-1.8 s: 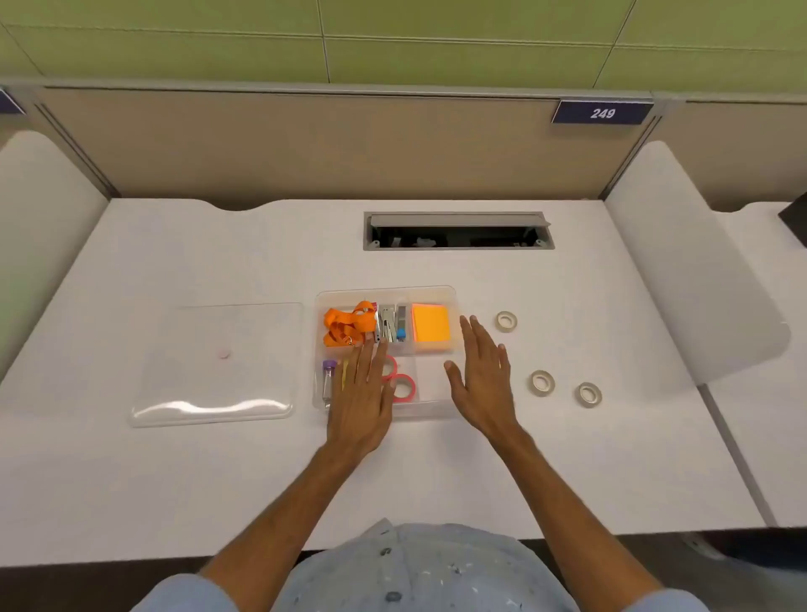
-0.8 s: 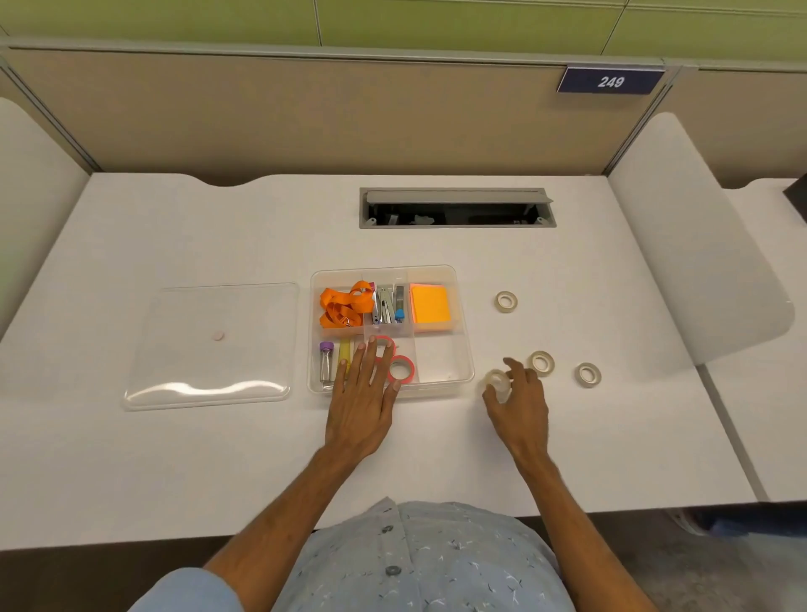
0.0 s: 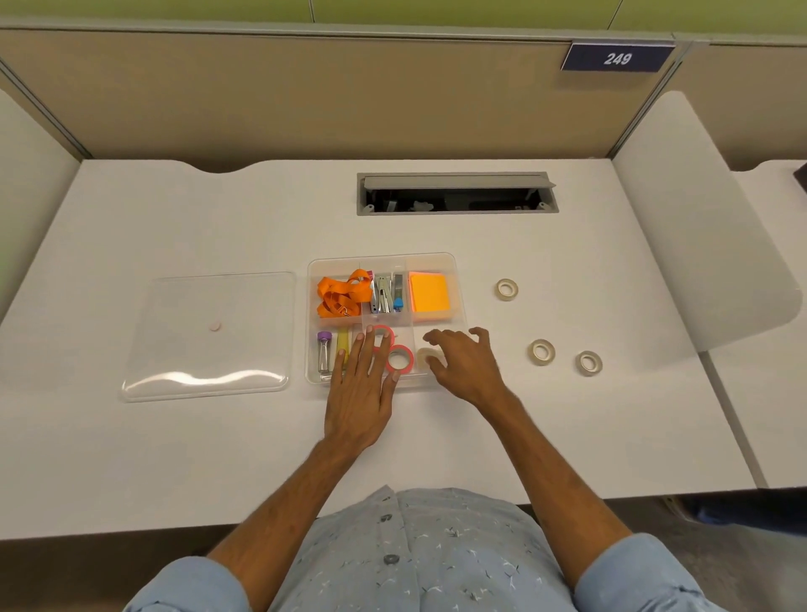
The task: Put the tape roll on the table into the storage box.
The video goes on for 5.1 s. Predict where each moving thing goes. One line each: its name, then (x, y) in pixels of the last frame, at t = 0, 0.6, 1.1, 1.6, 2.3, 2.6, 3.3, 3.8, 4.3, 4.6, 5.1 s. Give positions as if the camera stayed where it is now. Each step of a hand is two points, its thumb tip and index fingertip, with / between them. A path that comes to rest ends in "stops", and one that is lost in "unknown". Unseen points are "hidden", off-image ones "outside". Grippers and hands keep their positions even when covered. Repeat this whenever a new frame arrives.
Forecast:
small beige tape roll: (541, 352) (536, 355) (532, 357) (454, 347) (447, 358) stops
small beige tape roll: (589, 363) (589, 363) (589, 363) (589, 363) (581, 361) (578, 360) (467, 339) (449, 355) stops
small beige tape roll: (506, 289) (506, 289) (506, 289) (506, 289) (506, 289) (506, 289) (506, 289) (506, 289) (507, 287) (499, 315) (493, 326)
right hand: (430, 355)/(428, 337) (529, 369)/(537, 342) (538, 381)/(531, 357) (449, 354)/(451, 333) (557, 368)/(574, 342) (569, 381)/(570, 356) (460, 348)/(468, 330) (492, 337)/(486, 323) (502, 323)/(513, 295) (500, 330)/(509, 322) (485, 335)/(495, 319)

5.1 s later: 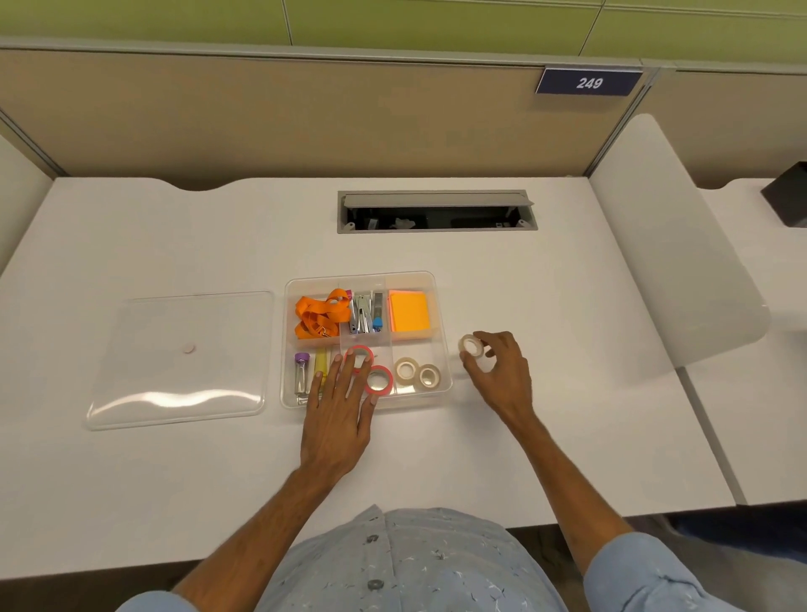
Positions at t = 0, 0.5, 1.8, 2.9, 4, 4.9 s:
small beige tape roll: (472, 346) (431, 372) hidden (426, 359) (423, 360) (411, 348)
right hand: (464, 355)/(473, 338) (434, 377)/(436, 355) (404, 371)/(408, 349) (449, 353)/(437, 340) (425, 374)/(429, 366) (408, 340)/(418, 342)

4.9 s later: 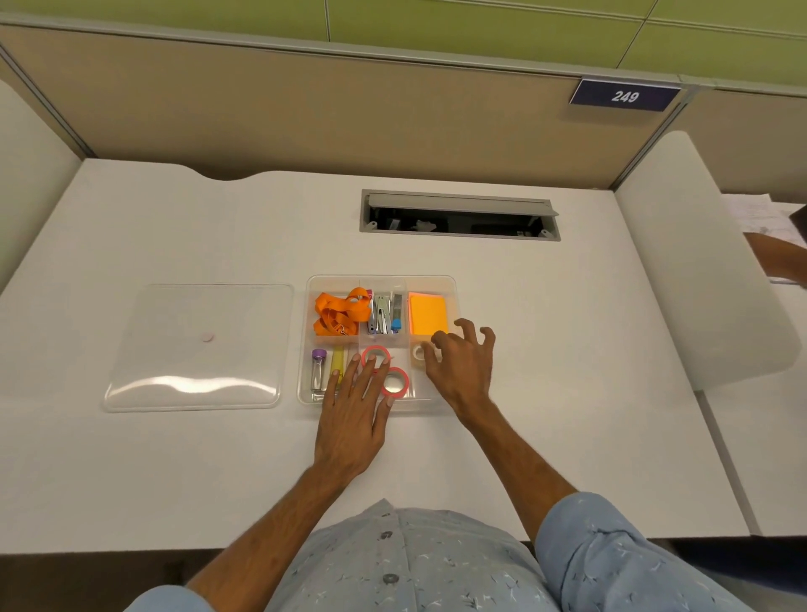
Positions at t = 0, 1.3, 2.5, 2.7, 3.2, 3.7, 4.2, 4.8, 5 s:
small beige tape roll: (443, 386) (443, 386) (443, 386) (443, 386) (443, 386) (432, 382) (423, 384) stops
right hand: (428, 344)/(437, 346) (419, 359)/(431, 344) (465, 360)/(452, 339) (454, 374)/(448, 355) (441, 387)/(441, 362) (433, 379)/(434, 365) (430, 384)/(429, 374) (438, 380)/(442, 370) (437, 372)/(443, 364)

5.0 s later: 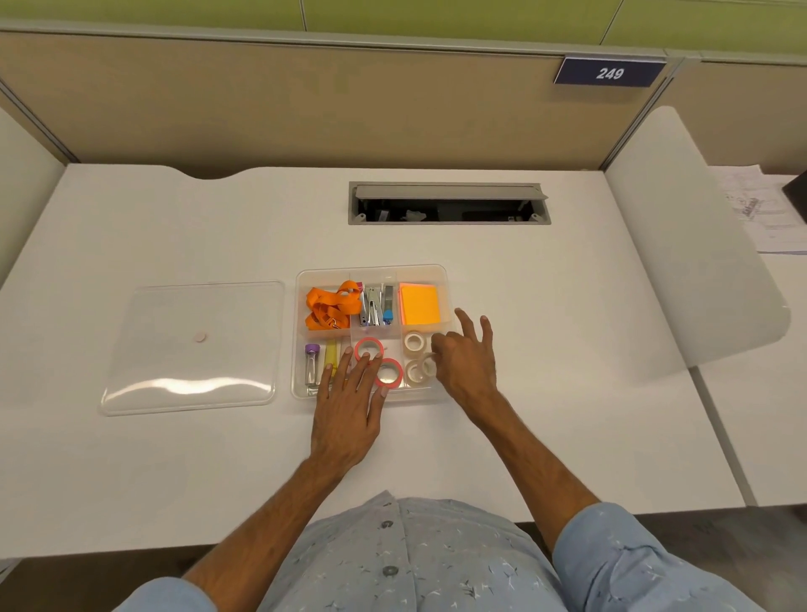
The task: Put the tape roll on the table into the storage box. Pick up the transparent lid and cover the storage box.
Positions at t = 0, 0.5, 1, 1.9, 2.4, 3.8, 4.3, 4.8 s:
transparent plastic lid: (199, 344) (199, 344) (199, 344) (199, 344) (199, 344) (146, 362) (127, 315) (280, 333)
left hand: (382, 391)/(373, 357) (382, 391)/(372, 357) (383, 391)/(373, 357) (382, 388)/(370, 354) (304, 378)/(295, 344) (137, 401)/(141, 390) (24, 365)/outside (162, 346)/(167, 323)
right hand: (430, 360)/(436, 353) (420, 369)/(426, 357) (421, 375)/(426, 370) (432, 358)/(428, 346) (339, 355)/(332, 318) (246, 359)/(218, 336) (224, 304)/(215, 312) (351, 273)/(341, 298)

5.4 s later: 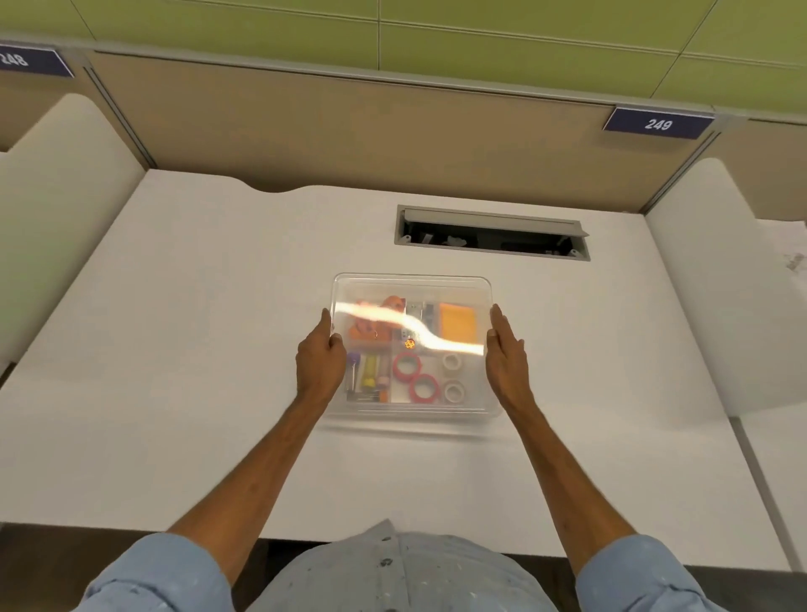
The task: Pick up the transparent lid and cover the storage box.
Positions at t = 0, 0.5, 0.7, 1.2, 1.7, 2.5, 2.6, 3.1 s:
left hand: (327, 339)/(322, 313) (340, 352)/(333, 318) (344, 352)/(334, 319) (353, 342)/(336, 310) (386, 354)/(359, 324) (386, 338)/(366, 308) (384, 322)/(364, 295) (379, 308)/(362, 284)
right hand: (498, 333)/(498, 311) (496, 336)/(500, 317) (497, 336)/(500, 317) (494, 332)/(502, 318) (447, 351)/(471, 319) (454, 332)/(476, 304) (456, 319)/(475, 293) (460, 306)/(474, 286)

